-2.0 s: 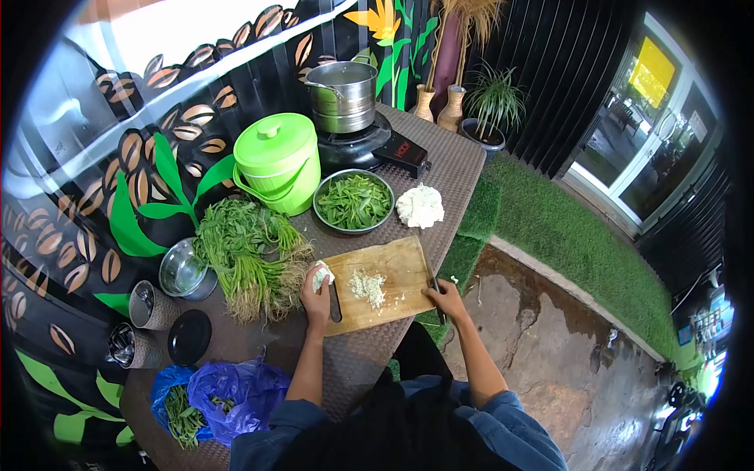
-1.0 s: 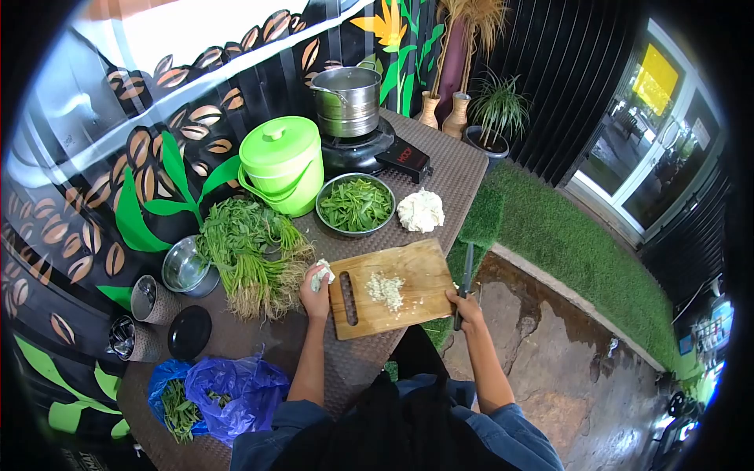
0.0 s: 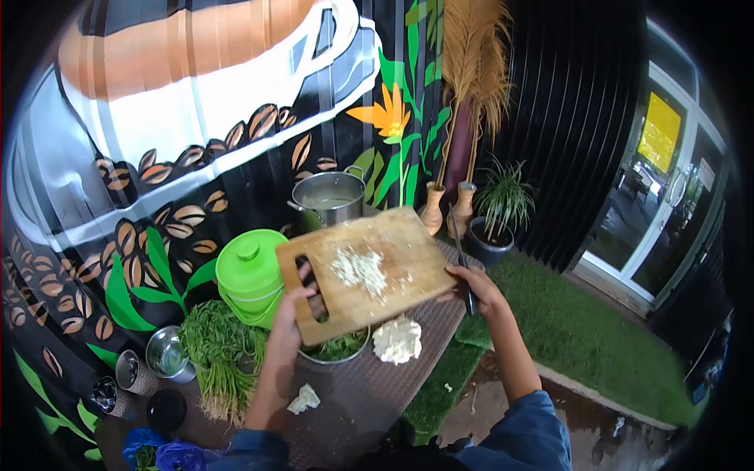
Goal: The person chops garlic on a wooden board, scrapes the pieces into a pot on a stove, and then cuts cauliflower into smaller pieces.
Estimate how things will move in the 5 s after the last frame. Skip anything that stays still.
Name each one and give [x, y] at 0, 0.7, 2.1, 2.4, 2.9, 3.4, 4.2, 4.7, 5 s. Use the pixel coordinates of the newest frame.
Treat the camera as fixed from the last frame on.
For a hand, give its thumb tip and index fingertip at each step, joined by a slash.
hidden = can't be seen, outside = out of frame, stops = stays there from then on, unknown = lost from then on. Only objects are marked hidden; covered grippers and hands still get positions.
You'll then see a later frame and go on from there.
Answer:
wooden cutting board: [366, 273] [296, 183] [293, 171] [288, 171] [292, 173] [283, 174] [281, 173] [284, 169] [307, 200]
black-handled kitchen knife: [462, 261] [346, 196] [314, 170] [342, 183] [350, 179] [362, 186] [346, 189] [353, 187] [405, 183]
pile of chopped garlic: [359, 270] [318, 153] [364, 156] [364, 156] [364, 156] [364, 156] [364, 156] [364, 156] hidden
left hand: [312, 290]/[313, 264] [277, 187]/[265, 172] [286, 165]/[271, 153] [282, 165]/[266, 153] [273, 172]/[259, 159] [272, 172]/[255, 158] [272, 170]/[254, 157] [274, 170]/[258, 153] [269, 214]/[256, 188]
right hand: [451, 260]/[444, 269] [345, 196]/[348, 197] [327, 182]/[332, 188] [346, 188]/[351, 198] [362, 181]/[355, 193] [373, 197]/[372, 210] [355, 193]/[353, 207] [357, 195]/[358, 208] [399, 189]/[393, 193]

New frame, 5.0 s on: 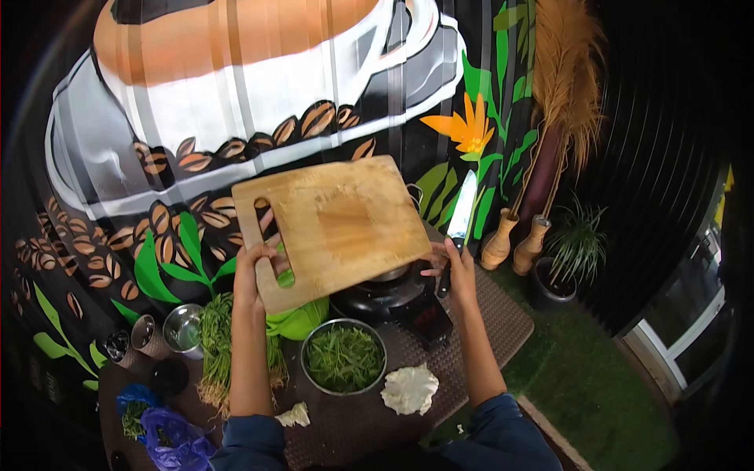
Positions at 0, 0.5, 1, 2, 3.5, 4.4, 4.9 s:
wooden cutting board: [333, 230] [365, 383] [351, 450] [321, 432] stops
black-handled kitchen knife: [459, 228] [455, 382] [414, 467] [382, 452] [332, 452] [330, 467] [338, 461]
small cauliflower chunk: [293, 414] [293, 414] [293, 414] [317, 442] [324, 443] [284, 421] [269, 421]
left hand: [273, 248]/[271, 208] [296, 378]/[301, 359] [298, 430]/[293, 414] [312, 452]/[312, 439] [321, 446]/[319, 438] [285, 421]/[282, 413] [307, 448]/[308, 437]
right hand: [449, 236]/[442, 238] [435, 400]/[446, 406] outside [366, 459]/[374, 461] [333, 467]/[346, 468] outside outside

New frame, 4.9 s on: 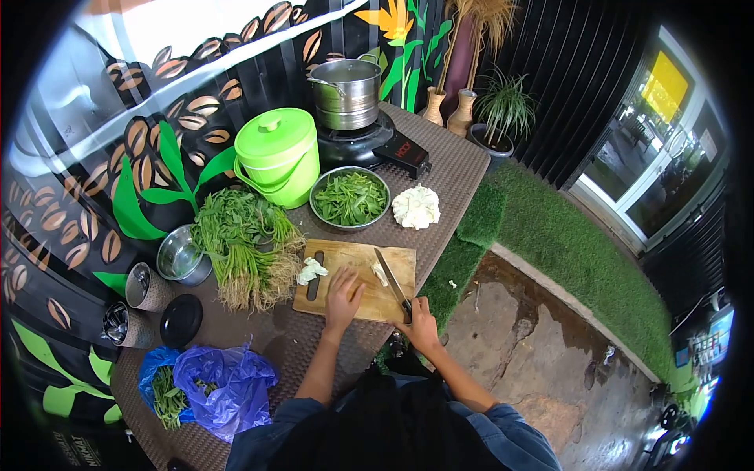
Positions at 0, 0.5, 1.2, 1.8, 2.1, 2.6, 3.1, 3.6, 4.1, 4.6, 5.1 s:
black-handled kitchen knife: [394, 284] [411, 271] [404, 275] [404, 276] [400, 281] [397, 282] [393, 272] [391, 280] [390, 271] [388, 276] [387, 269]
left hand: [362, 282]/[357, 271] [374, 266]/[372, 253] [377, 264]/[371, 259] [385, 263]/[382, 256] [386, 272]/[387, 268] [384, 274]/[384, 270] stops
right hand: [393, 316]/[411, 301] [408, 294]/[422, 286] [406, 297]/[412, 293] [407, 296]/[414, 297] [406, 301]/[415, 300] [398, 300]/[408, 299] [396, 294]/[407, 292] [392, 300]/[403, 298] [392, 290]/[403, 287] [389, 296]/[399, 295] [390, 291]/[400, 288]

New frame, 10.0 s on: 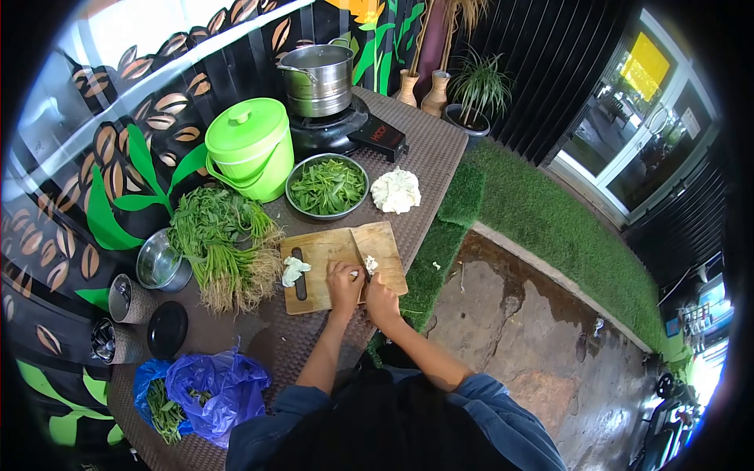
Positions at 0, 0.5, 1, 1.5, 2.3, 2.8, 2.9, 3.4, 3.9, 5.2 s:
black-handled kitchen knife: [363, 261] [380, 260] [374, 263] [371, 266] [367, 260] [366, 255] [367, 261] [364, 260] [376, 259] [367, 256]
right hand: [367, 282]/[377, 279] [386, 276]/[396, 276] [380, 284]/[392, 279] [379, 289]/[386, 286] [375, 282]/[382, 279] [372, 275]/[382, 272] [370, 280]/[380, 277] [370, 279]/[379, 277] [382, 277]/[390, 273] [377, 276]/[384, 271]

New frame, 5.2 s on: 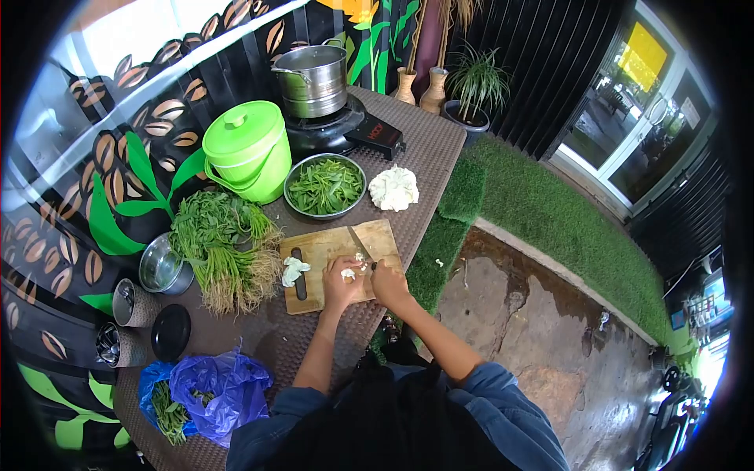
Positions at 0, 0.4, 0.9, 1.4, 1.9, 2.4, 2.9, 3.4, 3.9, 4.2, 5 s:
left hand: [359, 269]/[356, 259] [355, 272]/[354, 265] [357, 274]/[357, 269] [344, 269]/[345, 264] [345, 270]/[346, 265] [342, 269]/[342, 265] [346, 267]/[346, 265] [353, 268]/[352, 264] stops
right hand: [376, 274]/[383, 269] [376, 275]/[381, 270] [373, 284]/[379, 278] [369, 285]/[375, 277] [371, 274]/[376, 268] [366, 278]/[377, 274] [373, 284]/[383, 281] [367, 279]/[379, 275] [365, 278]/[376, 274] [362, 287]/[373, 281] [360, 280]/[371, 274]

